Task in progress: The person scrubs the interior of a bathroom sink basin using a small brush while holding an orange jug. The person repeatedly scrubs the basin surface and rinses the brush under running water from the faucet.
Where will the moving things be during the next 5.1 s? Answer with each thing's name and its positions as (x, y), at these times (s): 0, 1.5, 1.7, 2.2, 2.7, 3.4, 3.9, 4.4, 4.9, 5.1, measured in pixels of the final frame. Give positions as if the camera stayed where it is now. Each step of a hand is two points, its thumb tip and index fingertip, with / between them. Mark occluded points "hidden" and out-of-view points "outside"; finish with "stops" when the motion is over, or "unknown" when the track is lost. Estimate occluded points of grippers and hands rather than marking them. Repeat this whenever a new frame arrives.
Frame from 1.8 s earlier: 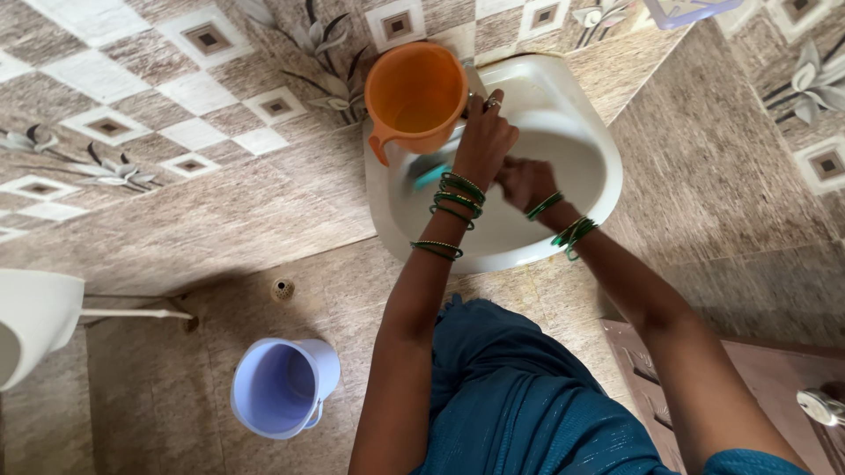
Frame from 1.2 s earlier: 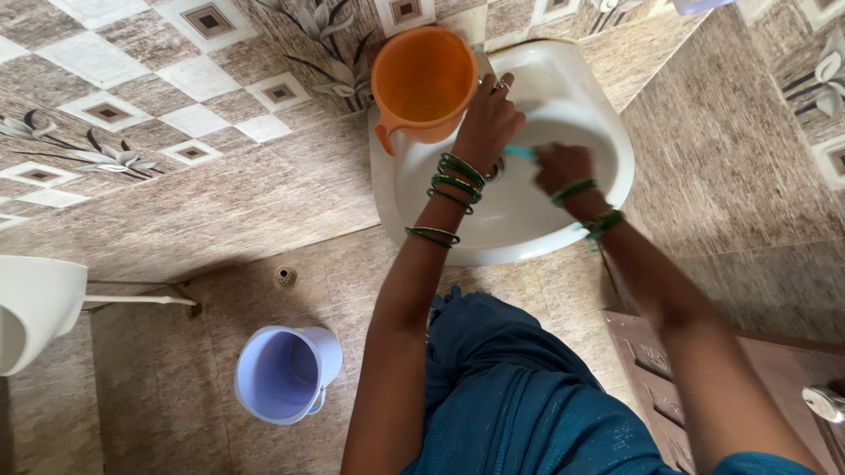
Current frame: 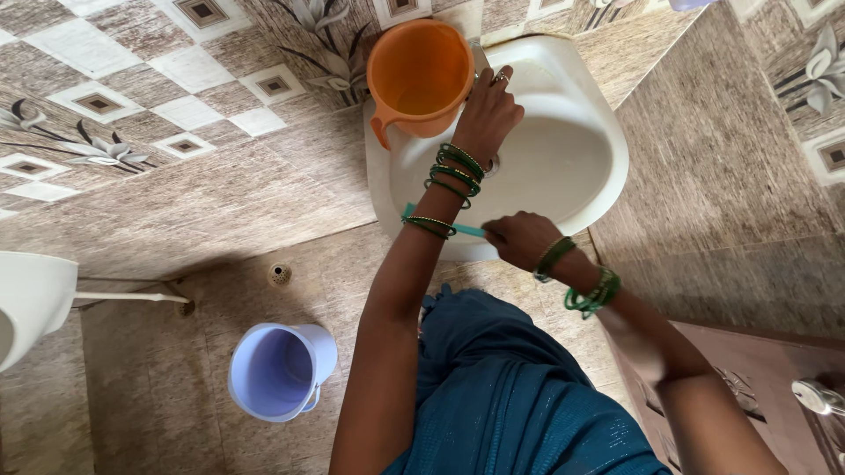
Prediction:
teal scrub brush: (458, 228) (466, 207) (480, 197) (464, 220) (503, 211) (539, 192) (525, 194) (511, 206) (497, 219) (488, 221)
right hand: (488, 234)/(485, 232) (493, 217)/(498, 225) (501, 209)/(510, 222) (493, 223)/(504, 230) (529, 218)/(536, 225) (555, 203)/(565, 211) (541, 212)/(549, 219) (536, 206)/(537, 201) (512, 237)/(512, 212) (504, 233)/(501, 216)

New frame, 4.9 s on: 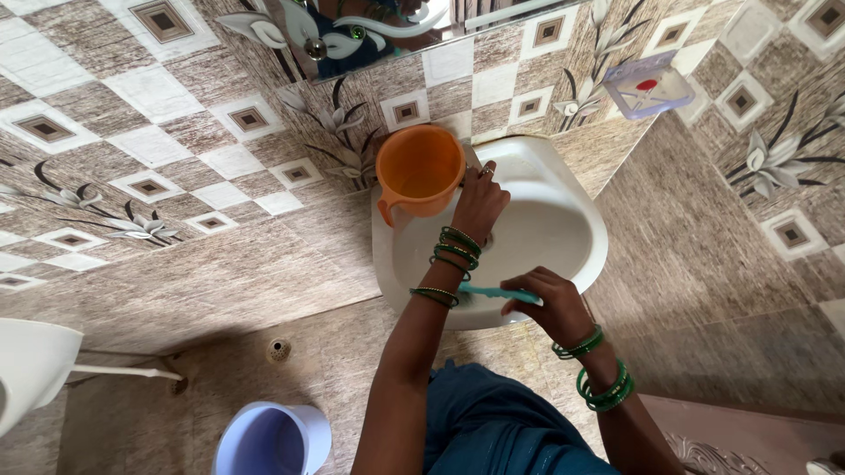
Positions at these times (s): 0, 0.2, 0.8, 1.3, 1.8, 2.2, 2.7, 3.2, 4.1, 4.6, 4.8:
teal scrub brush: (492, 293) (484, 294) (505, 266) (516, 262) (514, 276) (518, 271) (517, 285) (519, 286) (521, 268) (530, 262) (521, 269)
left hand: (485, 205)/(491, 206) (487, 203)/(490, 206) (486, 201)/(490, 206) (489, 200)/(490, 208) (492, 200)/(492, 207) (493, 199)/(492, 205) (492, 199)/(493, 206) (485, 198)/(489, 202) (484, 207)/(482, 197) (483, 202)/(479, 182) (483, 203)/(479, 178)
right hand: (507, 310)/(505, 287) (499, 305)/(496, 290) (484, 302)/(488, 284) (500, 291)/(505, 279) (526, 288)/(511, 279) (528, 285)/(520, 283) (528, 287)/(517, 289) (516, 304)/(515, 304) (515, 282)/(514, 280) (514, 284)/(521, 284) (494, 291)/(504, 288)

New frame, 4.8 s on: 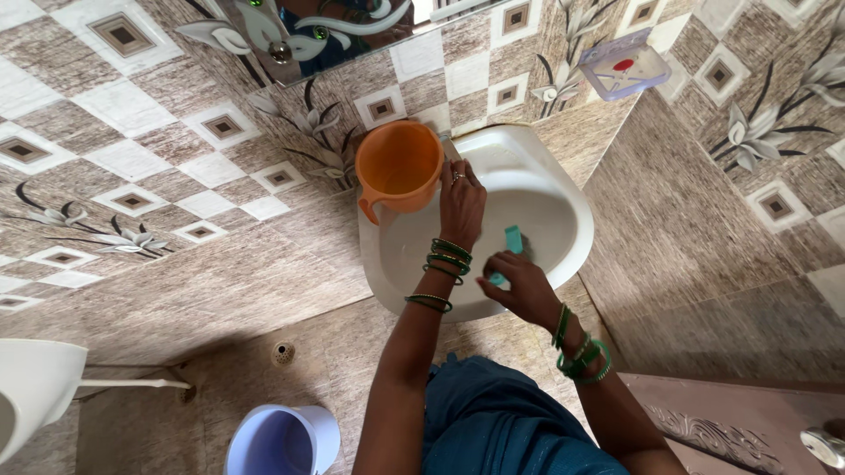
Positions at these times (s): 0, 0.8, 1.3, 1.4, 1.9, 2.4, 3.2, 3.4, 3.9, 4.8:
teal scrub brush: (507, 255) (513, 257) (508, 263) (522, 243) (511, 237) (499, 259) (512, 247) (502, 270) (495, 282) (502, 285)
right hand: (481, 278)/(491, 275) (483, 297)/(500, 296) (476, 298)/(497, 299) (483, 286)/(501, 285) (491, 269)/(504, 269) (476, 302)/(496, 298) (491, 268)/(507, 277) (484, 295)/(492, 301) (461, 316)/(485, 319) (467, 324)/(489, 326)

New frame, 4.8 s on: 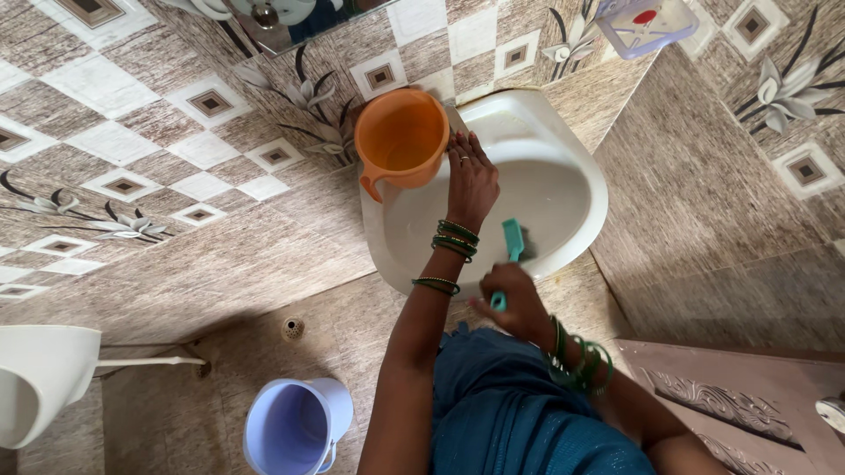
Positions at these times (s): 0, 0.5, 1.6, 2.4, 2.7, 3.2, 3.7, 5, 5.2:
teal scrub brush: (510, 264) (503, 266) (496, 261) (490, 253) (500, 255) (506, 243) (501, 249) (517, 251) (522, 244)
right hand: (473, 304)/(496, 306) (472, 299)/(490, 307) (503, 258)/(507, 279) (485, 262)/(484, 272) (512, 248)/(514, 269) (510, 238)/(505, 253) (506, 245)/(508, 266) (502, 269)/(509, 279) (512, 254)/(517, 271)

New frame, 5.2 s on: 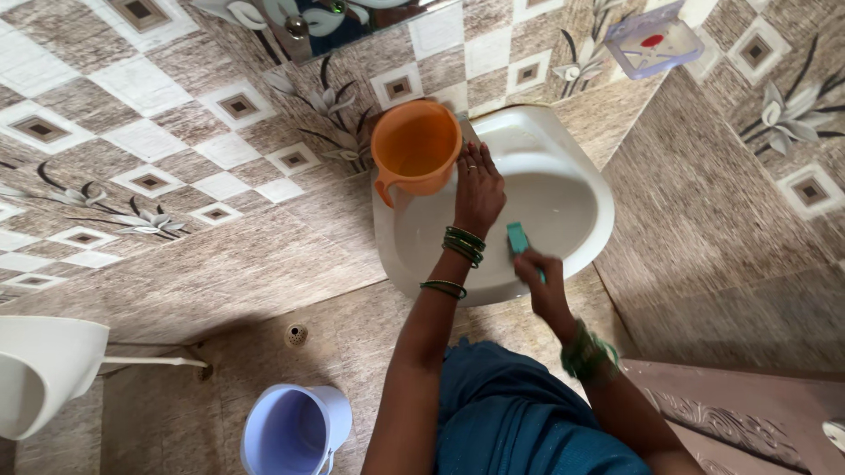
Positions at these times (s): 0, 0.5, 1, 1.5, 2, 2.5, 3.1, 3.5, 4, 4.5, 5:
teal scrub brush: (526, 252) (523, 253) (520, 255) (521, 250) (518, 244) (524, 233) (522, 229) (518, 230) (527, 231) (536, 231) (541, 241)
right hand: (515, 261)/(520, 279) (523, 254)/(519, 271) (530, 251)/(531, 274) (516, 260)/(518, 277) (513, 256)/(513, 268) (505, 248)/(508, 256) (521, 235)/(518, 248) (498, 241)/(500, 251) (496, 251)/(512, 259) (493, 255)/(506, 266) (489, 270)/(508, 280)

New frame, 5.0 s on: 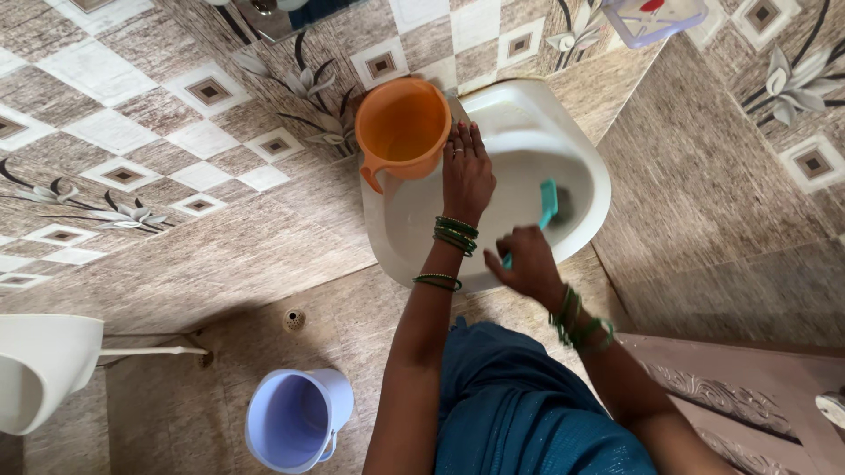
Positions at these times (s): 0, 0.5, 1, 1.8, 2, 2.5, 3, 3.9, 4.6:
teal scrub brush: (539, 227) (539, 233) (523, 237) (533, 209) (518, 234) (514, 242) (528, 246) (517, 246) (553, 208)
right hand: (486, 259)/(505, 268) (489, 268)/(506, 274) (487, 268)/(501, 276) (495, 231)/(507, 236) (495, 254)/(502, 260) (491, 262)/(502, 267) (484, 281)/(501, 288) (472, 282)/(491, 288) (578, 227)/(575, 223)

